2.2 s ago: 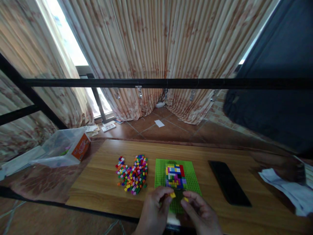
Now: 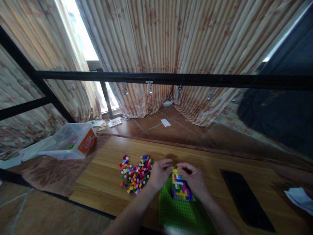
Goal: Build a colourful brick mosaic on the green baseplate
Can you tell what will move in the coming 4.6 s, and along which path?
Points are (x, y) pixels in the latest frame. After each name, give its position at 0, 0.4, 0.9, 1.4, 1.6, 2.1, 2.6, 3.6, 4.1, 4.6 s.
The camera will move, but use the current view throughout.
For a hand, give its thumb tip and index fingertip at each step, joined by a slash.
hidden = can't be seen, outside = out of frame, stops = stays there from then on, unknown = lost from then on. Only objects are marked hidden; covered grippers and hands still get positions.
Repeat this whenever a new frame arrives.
left hand: (174, 169)/(174, 162) (175, 169)/(175, 165) (173, 169)/(175, 165) (174, 181)/(172, 169) (174, 181)/(172, 169) (175, 181)/(173, 169) (175, 182)/(173, 169) (157, 179)/(157, 169) (115, 172)/(117, 164) (119, 170)/(123, 169)
right hand: (178, 169)/(176, 167) (177, 170)/(176, 167) (184, 168)/(182, 166) (185, 174)/(182, 172) (182, 174)/(179, 173) (182, 174)/(181, 171) (181, 173)/(179, 172) (200, 187)/(199, 181) unknown

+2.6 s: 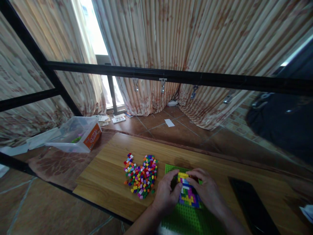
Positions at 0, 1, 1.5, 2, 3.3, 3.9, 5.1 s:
small red brick: hidden hidden hidden (126, 165) (151, 218) (144, 209) (178, 175)
left hand: (180, 185)/(179, 172) (163, 181)/(162, 170) (119, 169)/(121, 161) (124, 167)/(127, 167) (154, 227)/(150, 228) (145, 213)/(144, 214) (176, 178)/(181, 172)
right hand: (188, 177)/(185, 175) (207, 193)/(205, 186) unknown

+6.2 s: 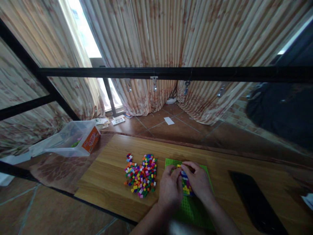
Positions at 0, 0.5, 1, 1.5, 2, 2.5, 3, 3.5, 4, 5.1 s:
small orange brick: hidden hidden (132, 166) (131, 165) (157, 167) (173, 168) (173, 167) (179, 171) (180, 171) hidden
left hand: (179, 177)/(183, 169) (158, 182)/(163, 173) (126, 168)/(132, 162) (131, 166)/(134, 166) (157, 170)/(158, 168) (178, 170)/(175, 168) (173, 170)/(176, 167) (176, 170)/(181, 168) (177, 171)/(182, 169) (178, 173)/(181, 176)
right hand: (183, 165)/(181, 165) (186, 165)/(185, 163) (208, 184)/(207, 183) (208, 188)/(205, 185) (204, 186)/(202, 183) stops

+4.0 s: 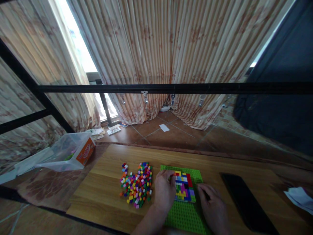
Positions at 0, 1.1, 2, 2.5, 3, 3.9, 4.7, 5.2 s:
small white brick: hidden hidden (124, 167) (130, 167) (137, 166) (137, 172) (134, 172) (136, 170)
left hand: (172, 177)/(177, 175) (173, 179)/(176, 182) (119, 169)/(121, 166) (129, 170)/(131, 168) (139, 168)/(140, 168) (141, 174)/(140, 171) (140, 173)/(139, 172) (139, 172)/(140, 171)

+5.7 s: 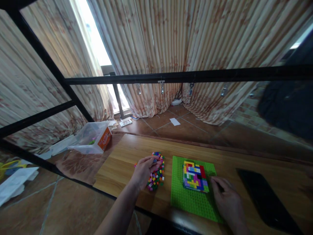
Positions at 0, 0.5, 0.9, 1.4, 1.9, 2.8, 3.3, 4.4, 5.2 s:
small white brick: (157, 161) (177, 164) (182, 163) (185, 164) (186, 163) hidden hidden hidden hidden
left hand: (157, 158)/(158, 159) (180, 166)/(181, 169) (181, 166)/(187, 164) (186, 165)/(186, 158) (192, 166)/(189, 165) (125, 159)/(127, 156) (132, 155)/(135, 155) stops
right hand: (212, 182)/(210, 180) (212, 181)/(209, 180) (213, 180)/(209, 179) (213, 181)/(209, 180) (213, 181)/(209, 180) (214, 181)/(212, 180) (166, 169)/(165, 166) (161, 170)/(160, 170) (162, 155)/(160, 155)

